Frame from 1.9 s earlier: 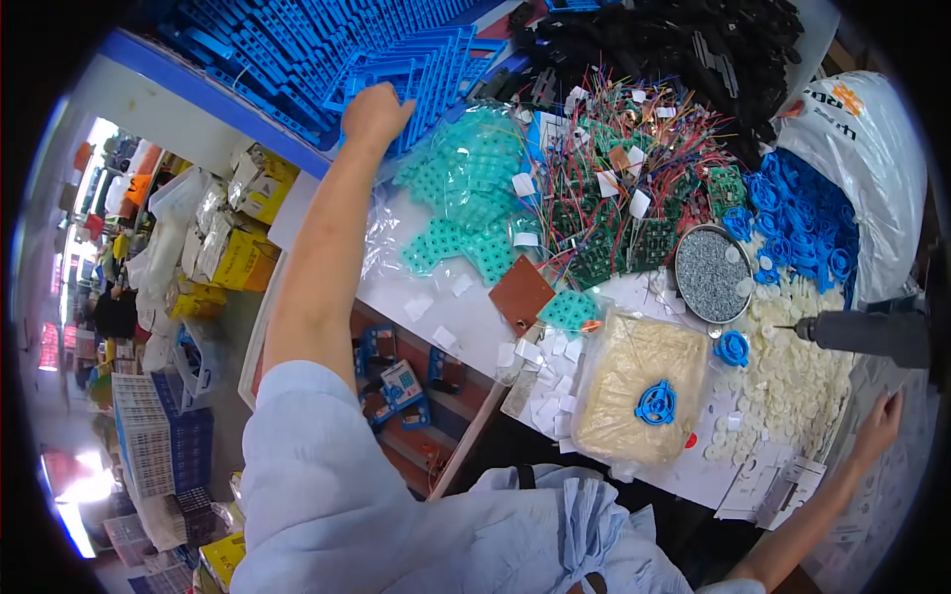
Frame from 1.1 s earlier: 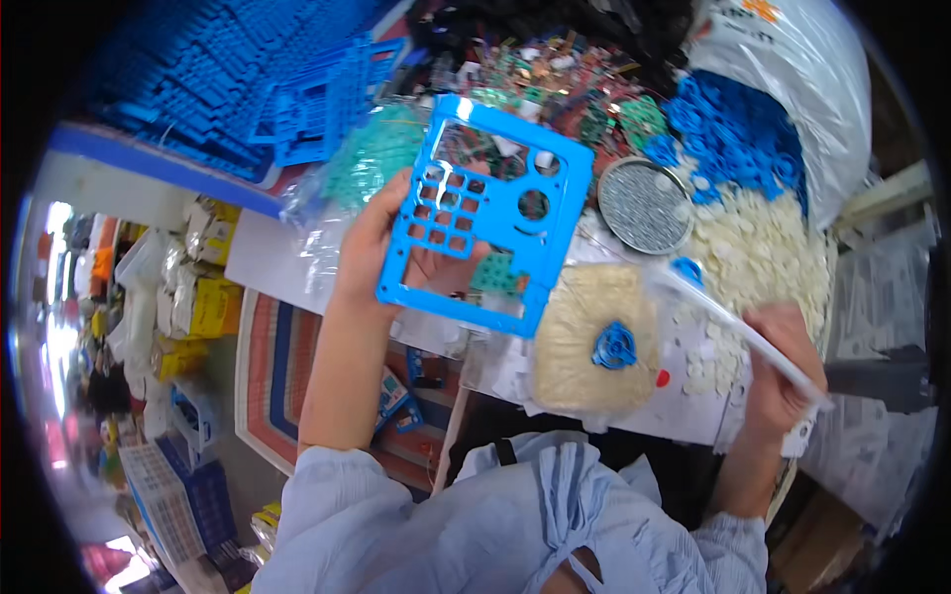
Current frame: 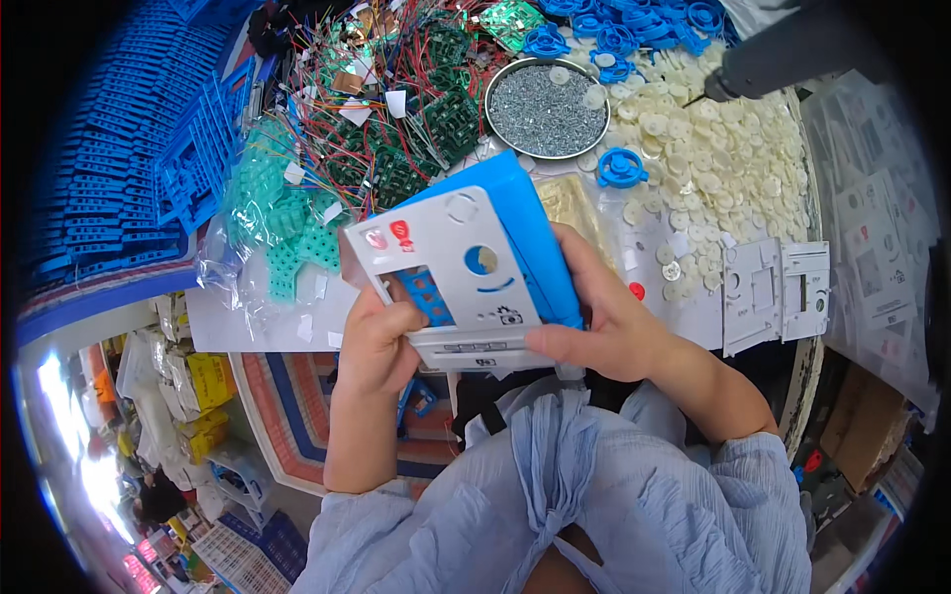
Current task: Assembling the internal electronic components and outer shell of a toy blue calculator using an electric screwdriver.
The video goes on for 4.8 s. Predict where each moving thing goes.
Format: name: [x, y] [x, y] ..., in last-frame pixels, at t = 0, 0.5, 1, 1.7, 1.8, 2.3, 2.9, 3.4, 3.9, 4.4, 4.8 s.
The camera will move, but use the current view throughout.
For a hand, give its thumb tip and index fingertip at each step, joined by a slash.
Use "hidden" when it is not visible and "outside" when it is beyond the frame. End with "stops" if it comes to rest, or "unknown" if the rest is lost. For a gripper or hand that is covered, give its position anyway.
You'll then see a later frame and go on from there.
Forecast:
blue plastic calculator shell: [498, 245] [491, 245] [484, 250] [470, 260] [480, 257] [477, 276] [469, 277] [462, 254] [477, 230] [536, 342] [538, 274]
white printed faceplate: [453, 282] [463, 294] [453, 303] [451, 300] [460, 294] [465, 314] [453, 323] [444, 285] [464, 255] [530, 265] [530, 222]
left hand: [423, 325]/[428, 243] [437, 331]/[441, 253] [435, 345]/[435, 267] [403, 313]/[405, 270] [387, 300]/[409, 269] [400, 329]/[387, 274] [402, 326]/[396, 279] [364, 277]/[396, 256] [401, 249]/[412, 219] [406, 243]/[453, 219] [475, 256]/[442, 205]
right hand: [526, 346]/[513, 227] [526, 345]/[514, 233] [521, 346]/[506, 241] [532, 335]/[514, 247] [535, 326]/[517, 247] [538, 308]/[516, 261] [514, 345]/[506, 290] [533, 362]/[505, 273] [558, 352]/[526, 248] [603, 272]/[593, 257] [587, 280]/[588, 197]

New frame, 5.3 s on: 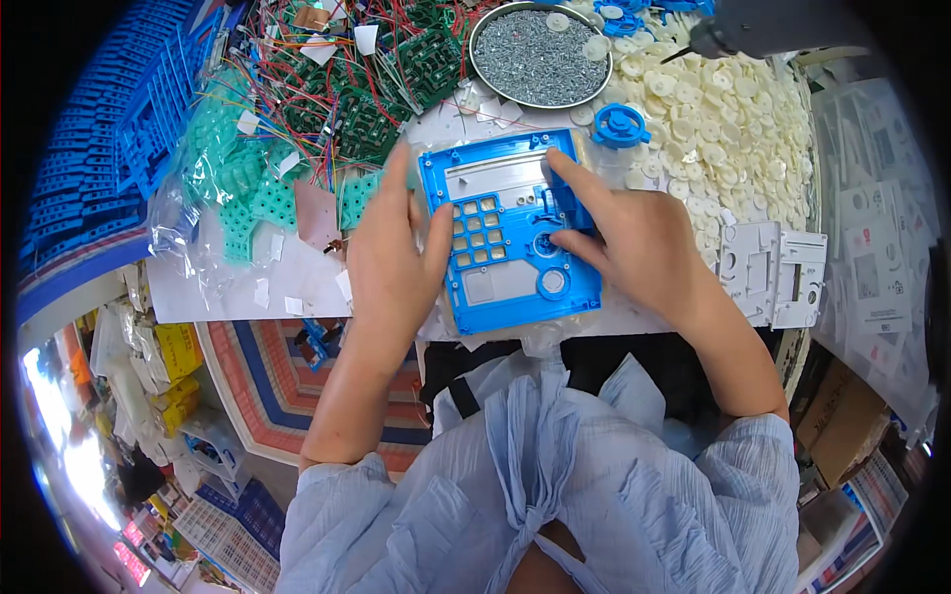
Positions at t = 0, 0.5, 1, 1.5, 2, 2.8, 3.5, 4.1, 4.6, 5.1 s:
white printed faceplate: [498, 178] [492, 178] [495, 174] [495, 174] [498, 177] [499, 181] [514, 166] [514, 166] [514, 166] [508, 175]
gray electric screwdriver: [780, 25] [780, 25] [780, 25] [780, 25] [780, 25] [780, 25] [787, 39] [786, 260] [745, 271] [709, 286]
small white plastic disc: hidden hidden [596, 221] [548, 301] [547, 245] stops
left hand: [445, 207]/[408, 154] [513, 293]/[539, 254] [573, 257]/[575, 237] [535, 316]/[530, 311] [516, 294]/[536, 263] [517, 290]/[540, 252] [534, 72]/[525, 69] [562, 238]/[565, 229] [555, 272]/[547, 253] [537, 305]/[534, 271]
right hand: [561, 238]/[553, 151] [662, 151]/[670, 130] [607, 226]/[604, 201] [569, 311]/[586, 307] [557, 245]/[578, 251] [557, 246]/[581, 251] outside [864, 310]/[815, 123] [712, 356]/[693, 220] [560, 274]/[598, 227]

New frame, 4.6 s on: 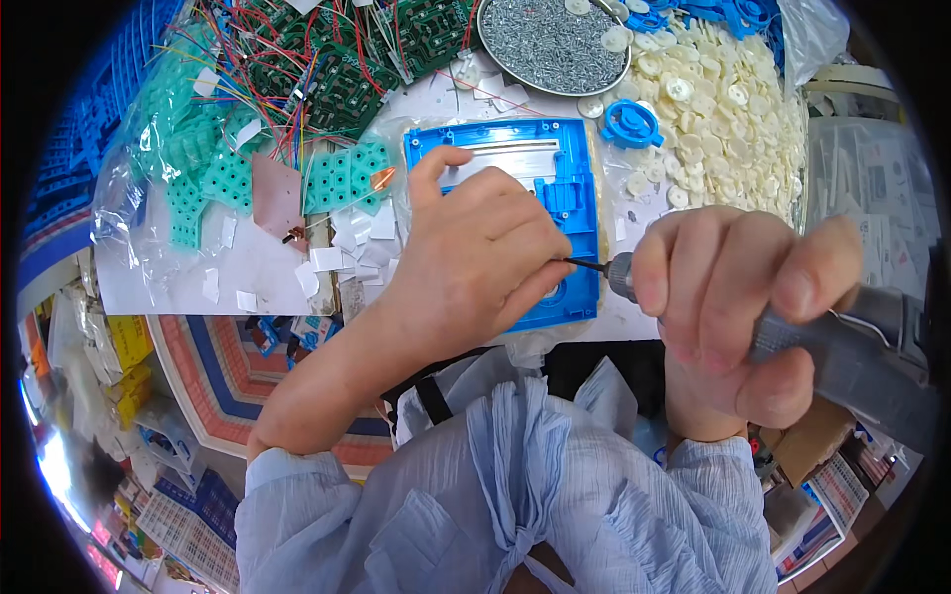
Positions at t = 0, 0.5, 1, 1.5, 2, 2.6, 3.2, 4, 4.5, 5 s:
white printed faceplate: [513, 157] [500, 162] [503, 163] [488, 156] [494, 165] stops
gray electric screwdriver: [802, 330] [755, 333] [753, 333] [808, 287] [909, 285] stops
green rubber keypad: [226, 178] [226, 178] [226, 178] [226, 178] [229, 178] [446, 321] [465, 232] [445, 215] hidden hidden
brown and green wired circuit board: [278, 196] [278, 196] [278, 196] [278, 196] [278, 196] [278, 196] [278, 196] [283, 187] [284, 186] [321, 210]
left hand: [552, 278]/[549, 257] [524, 309]/[526, 273] [529, 305]/[528, 273] [516, 303]/[518, 268] [239, 193]/[213, 182] [425, 307]/[403, 277] [427, 291]/[441, 271] [298, 228]/[279, 194] [303, 202]/[267, 173] [241, 226]/[286, 185]
right hand: [782, 423]/[788, 286] [608, 306]/[643, 249] [590, 314]/[633, 258] [745, 299]/[772, 152] [876, 225]/[915, 204] [491, 298]/[462, 261] [471, 217]/[464, 189] [459, 357]/[458, 233] [450, 339]/[445, 219] [389, 254]/[380, 209]

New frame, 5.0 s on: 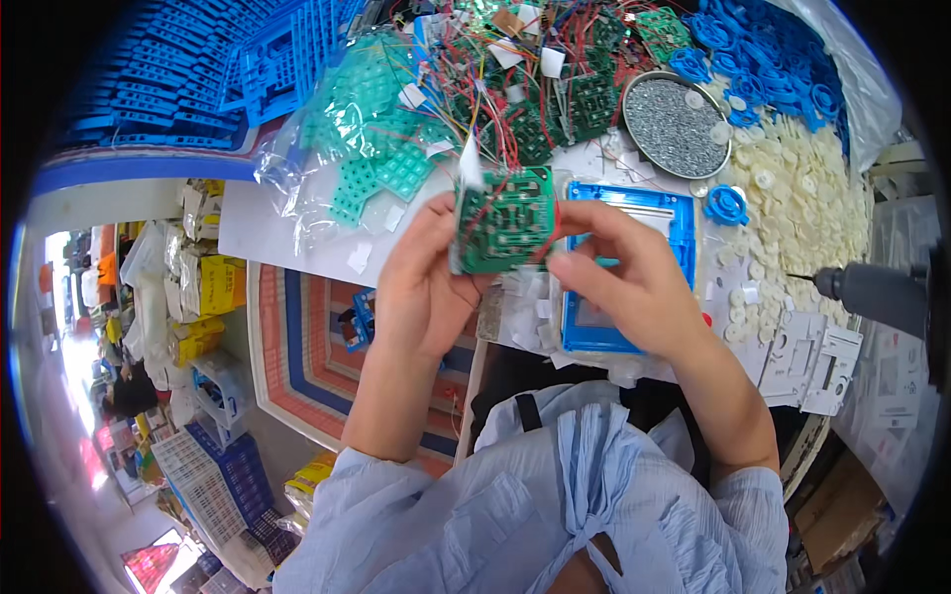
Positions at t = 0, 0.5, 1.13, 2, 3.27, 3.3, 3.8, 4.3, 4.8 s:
brown and green wired circuit board: [505, 220] [515, 266] [435, 211] [484, 251] [491, 239] [496, 242] [627, 410] [615, 370] [623, 269]
left hand: [436, 212]/[473, 194] [501, 246]/[515, 203] [410, 257]/[433, 188] [455, 258]/[474, 224] [473, 251]/[494, 208] [478, 254]/[500, 216] [591, 390]/[609, 386] [592, 387]/[596, 361] [580, 404]/[586, 312]
right hand: [554, 263]/[547, 232] [532, 227]/[512, 254] [543, 277]/[544, 310] [574, 237]/[571, 239] [602, 285]/[562, 259] [625, 287]/[589, 258] [671, 480]/[682, 367] [625, 379]/[611, 337] [624, 250]/[641, 248]

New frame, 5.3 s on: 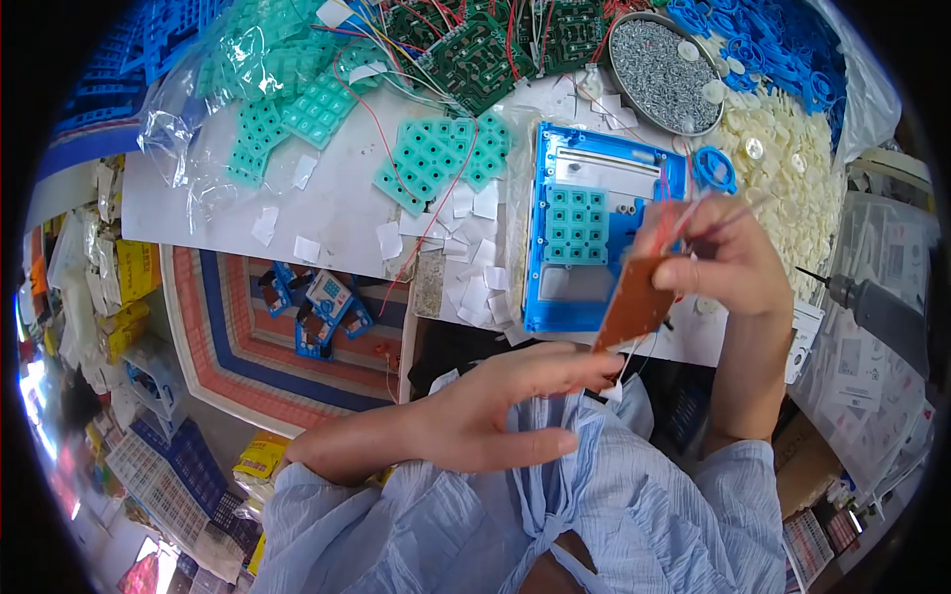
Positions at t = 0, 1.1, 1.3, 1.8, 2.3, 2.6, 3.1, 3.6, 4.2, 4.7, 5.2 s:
gray electric screwdriver: [886, 315] [886, 315] [886, 315] [886, 315] [886, 315] [886, 315] [886, 315] [886, 315] [886, 315] [872, 361] [856, 436]
brown and green wired circuit board: [635, 303] [612, 335] [601, 332] [591, 230] [583, 225] [580, 216] [585, 220] [575, 226] [587, 227] stops
left hand: [559, 444]/[609, 343] [560, 432]/[566, 305] [543, 420]/[548, 308] [515, 383]/[523, 294] [545, 342]/[562, 261] [546, 352]/[559, 263] [616, 198]/[622, 164] [640, 69]/[643, 66] [701, 35]/[673, 32] [616, 302]/[631, 290] [606, 321]/[618, 311]
right hand: [656, 275]/[666, 266] [622, 329]/[623, 317] [617, 307]/[629, 303] [593, 207]/[607, 199] [587, 198]/[607, 149] [590, 299]/[593, 220] [557, 320]/[574, 240] [565, 324]/[571, 256] [850, 402]/[894, 334] [878, 423]/[897, 328] [817, 520]/[854, 432]

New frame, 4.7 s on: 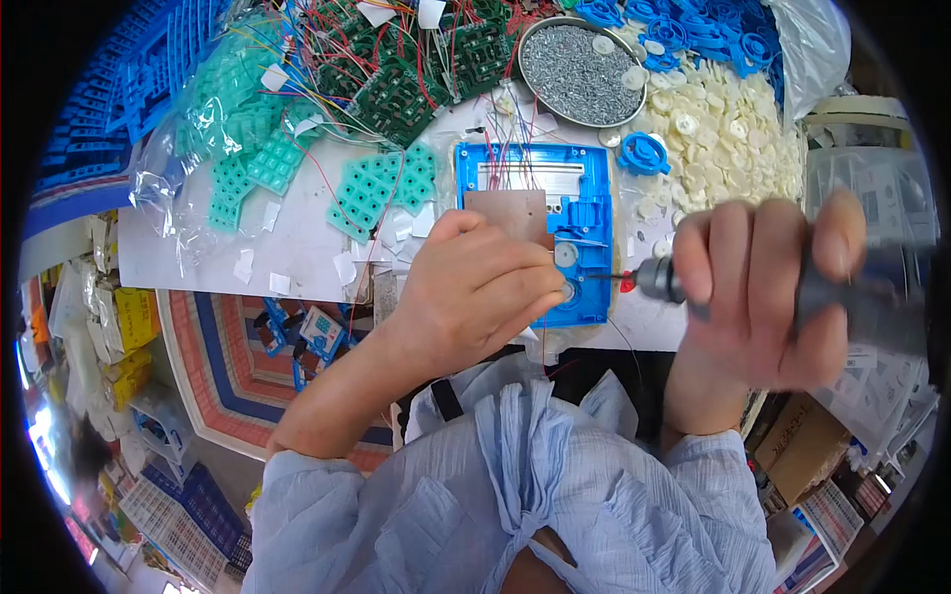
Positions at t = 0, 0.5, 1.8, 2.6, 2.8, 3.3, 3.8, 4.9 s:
gray electric screwdriver: [810, 293] [794, 379] [752, 363] [769, 249] [752, 227] [753, 252] [672, 198] [840, 159]
left hand: [547, 295]/[555, 281] [541, 315]/[546, 302] [512, 285]/[520, 275] [589, 65]/[573, 64] [590, 74]/[567, 77] [511, 239]/[509, 232] [492, 267]/[480, 247] [510, 341]/[507, 329]
right hand: [830, 360]/[824, 241] [747, 483]/[779, 372] [650, 422]/[654, 308] [677, 242]/[672, 175] [603, 211]/[622, 171] [633, 259]/[638, 182] [514, 216]/[536, 159] [794, 209]/[862, 169]

